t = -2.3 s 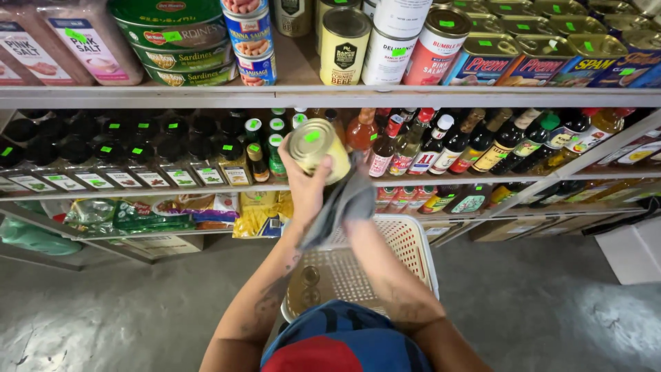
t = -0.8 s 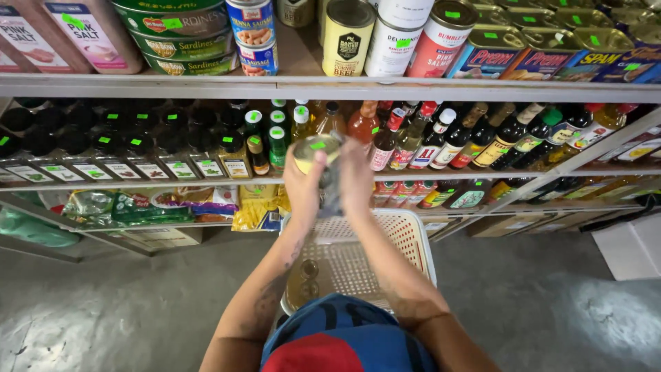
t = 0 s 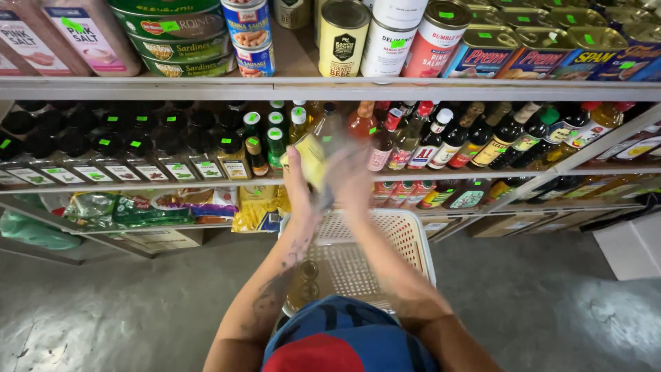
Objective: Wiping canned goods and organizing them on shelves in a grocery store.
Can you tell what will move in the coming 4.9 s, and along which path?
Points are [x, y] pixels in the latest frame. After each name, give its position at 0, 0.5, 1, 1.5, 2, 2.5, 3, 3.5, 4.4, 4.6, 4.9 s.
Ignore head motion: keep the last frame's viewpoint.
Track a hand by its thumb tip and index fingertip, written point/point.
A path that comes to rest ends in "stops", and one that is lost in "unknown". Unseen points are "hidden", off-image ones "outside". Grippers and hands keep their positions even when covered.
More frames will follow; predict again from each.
yellow corned beef can: [313, 160] [302, 144] outside outside [287, 1] [289, 11] [293, 10] [296, 12] hidden hidden hidden
gray cleaning cloth: [333, 170] [348, 172] [348, 51] [328, 33] [331, 39] [333, 37] [334, 41] [335, 51] [342, 123] [346, 257] [344, 305]
left hand: [290, 149]/[300, 150] [324, 150]/[276, 119] [309, 25]/outside [312, 61]/[280, 20] [318, 61]/[306, 41] [310, 53]/[298, 41] [307, 46]/[294, 32] [306, 55]/[308, 46] [332, 113]/[339, 66] [327, 241]/[328, 232] [317, 296]/[313, 298]
right hand: [349, 158]/[363, 145] [336, 160]/[331, 130] [304, 24]/outside [280, 3]/outside [294, 25]/outside [303, 11]/outside [321, 2]/outside outside [331, 102]/[340, 75] [333, 238]/[336, 231] [337, 286]/[341, 287]

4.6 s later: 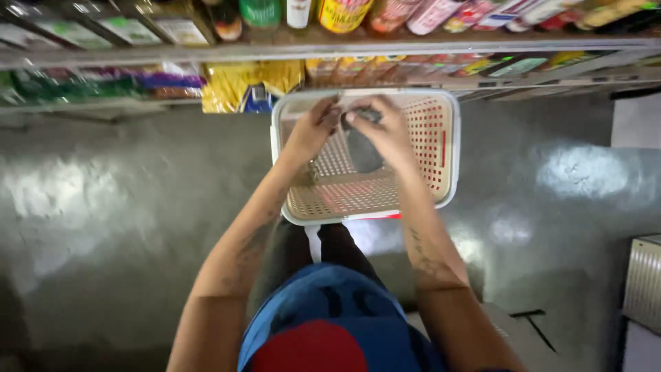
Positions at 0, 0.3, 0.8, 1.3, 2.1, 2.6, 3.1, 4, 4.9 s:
yellow corned beef can: hidden hidden [312, 181] [320, 175] [344, 135] [375, 136] [370, 193] [270, 219] [188, 116]
gray cleaning cloth: [362, 145] [348, 181] [328, 191] [336, 186] [368, 145] [397, 126] [441, 191] [344, 204] [358, 167]
white perforated plastic basket: [365, 157] [365, 157] [365, 157] [365, 157] [365, 157] [365, 157] [335, 152] [222, 190] [264, 171]
red plastic basket: [387, 216] [387, 216] [387, 216] [387, 216] [387, 216] [387, 216] [385, 212] [338, 166] [338, 231]
left hand: [333, 115]/[334, 101] [316, 165]/[311, 165] [309, 186]/[308, 187] [319, 171]/[325, 177] [344, 118]/[338, 104] [355, 104]/[371, 103] [383, 179]/[366, 170] [263, 201]/[276, 207] [170, 105]/[183, 87]
right hand: [346, 118]/[350, 106] [341, 161]/[345, 161] [323, 176]/[327, 171] [322, 174]/[330, 170] [354, 110]/[359, 77] [403, 104]/[397, 111] [448, 185]/[445, 178] [336, 194]/[345, 182] [354, 148]/[377, 138]

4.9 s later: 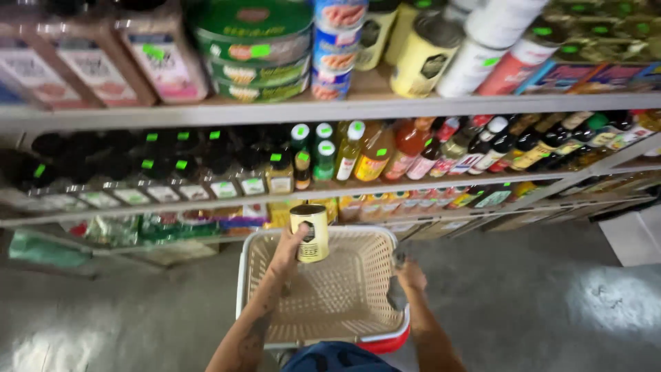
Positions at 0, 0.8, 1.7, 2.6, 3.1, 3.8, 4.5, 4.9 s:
yellow corned beef can: [310, 232] [345, 184] [327, 183] [335, 175] [337, 188] [327, 177] [317, 174] [312, 173]
gray cleaning cloth: [398, 279] [365, 167] [349, 190] [362, 213] [369, 194] [381, 182] [352, 211] [352, 216]
red plastic basket: [387, 342] [425, 351] stops
left hand: [306, 225]/[306, 217] [358, 203]/[341, 155] [315, 161]/[309, 150] [329, 153]/[307, 143] [333, 168]/[318, 157] [355, 209]/[316, 154] [342, 192]/[307, 153] [341, 188]/[301, 152]
right hand: [393, 263]/[408, 255] [358, 124]/[363, 125] [346, 164]/[338, 161] [366, 161]/[345, 157] [360, 149]/[356, 143] [364, 156]/[364, 151] [351, 189]/[339, 188] [346, 193]/[330, 194]

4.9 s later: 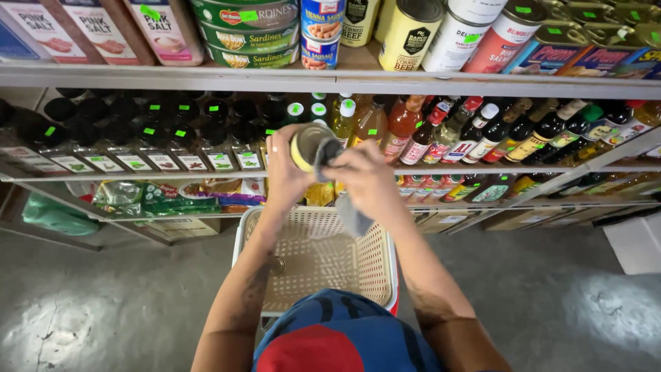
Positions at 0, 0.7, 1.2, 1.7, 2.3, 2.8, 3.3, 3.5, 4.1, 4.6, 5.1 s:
yellow corned beef can: [311, 149] [312, 140] [303, 141] [312, 156] [318, 152] [369, 134] [380, 25] [370, 24] [364, 25] [366, 21] [361, 17]
gray cleaning cloth: [346, 191] [326, 163] [353, 187] [310, 182] [343, 149] [363, 190] [369, 86] [362, 84] [375, 83] [373, 80] [382, 86]
left hand: [338, 165]/[302, 128] [299, 133]/[301, 135] [295, 133]/[277, 117] [313, 163]/[314, 149] [281, 137]/[308, 128] [348, 162]/[363, 95] [354, 62]/[350, 15] [349, 60]/[342, 21] [362, 61]/[343, 37] [356, 49]/[343, 46] [356, 44]/outside
right hand: [342, 169]/[326, 168] [325, 167]/[331, 148] [377, 165]/[363, 164] [325, 130]/[335, 131] [346, 144]/[343, 129] [340, 171]/[382, 124] [358, 62]/[407, 20] [352, 66]/[396, 30] [370, 55]/[388, 49] [373, 52]/[386, 45] [392, 53]/[434, 6]

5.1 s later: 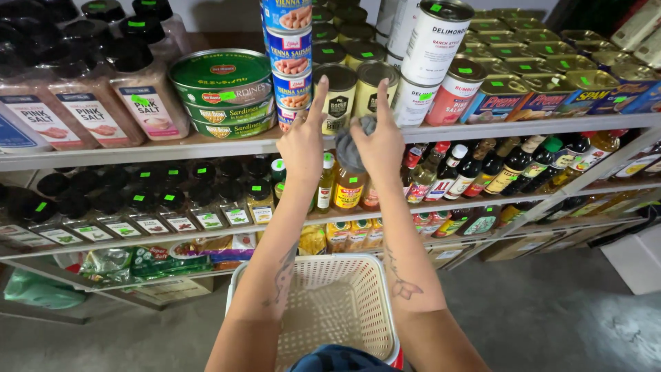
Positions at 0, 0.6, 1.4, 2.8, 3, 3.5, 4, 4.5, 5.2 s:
yellow corned beef can: [273, 331] [273, 331] hidden [293, 333] [300, 326] [298, 265] [271, 203] [279, 205] [288, 205]
gray cleaning cloth: [352, 148] [378, 147] [381, 177] [293, 327] [301, 326] [299, 262] [257, 229] [287, 242] [299, 210]
left hand: [325, 114]/[327, 80] [330, 119]/[331, 87] [328, 176]/[337, 167] [285, 330]/[274, 329] [294, 344]/[281, 304] [295, 283]/[281, 244] [255, 203]/[266, 196] [244, 192]/[269, 188] [303, 221]/[269, 183]
right hand: [357, 120]/[387, 81] [379, 111]/[379, 82] [398, 153]/[399, 145] [281, 333]/[287, 316] [289, 329]/[290, 306] [287, 231]/[294, 232] [248, 221]/[247, 181] [292, 213]/[288, 189] [277, 201]/[279, 190]

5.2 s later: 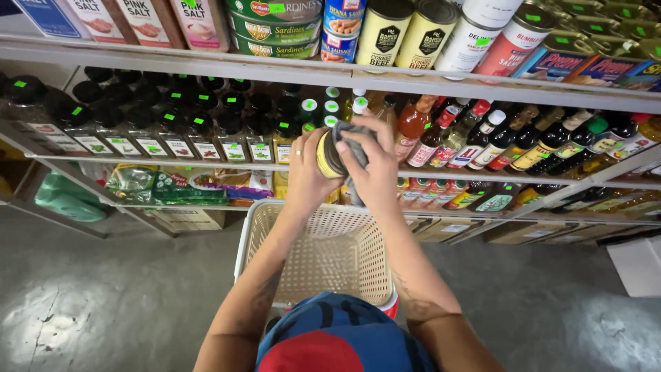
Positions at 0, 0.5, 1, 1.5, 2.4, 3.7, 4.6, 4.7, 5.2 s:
yellow corned beef can: [333, 154] [320, 155] [319, 148] [305, 148] [317, 162] [363, 126] outside outside outside
gray cleaning cloth: [354, 157] [342, 173] [343, 181] [346, 165] [358, 162] [379, 184] [428, 27] [429, 28] [314, 95]
left hand: [347, 170]/[325, 129] [343, 176]/[318, 132] [300, 136]/[310, 126] [261, 133]/[299, 125] [291, 136]/[309, 128] [378, 152]/[346, 79] outside outside [257, 22]/outside
right hand: [335, 146]/[339, 136] [328, 164]/[331, 157] [357, 143]/[346, 133] [355, 156]/[375, 130] [351, 128]/[344, 133] [353, 176]/[374, 130] outside outside [300, 58]/[309, 20]

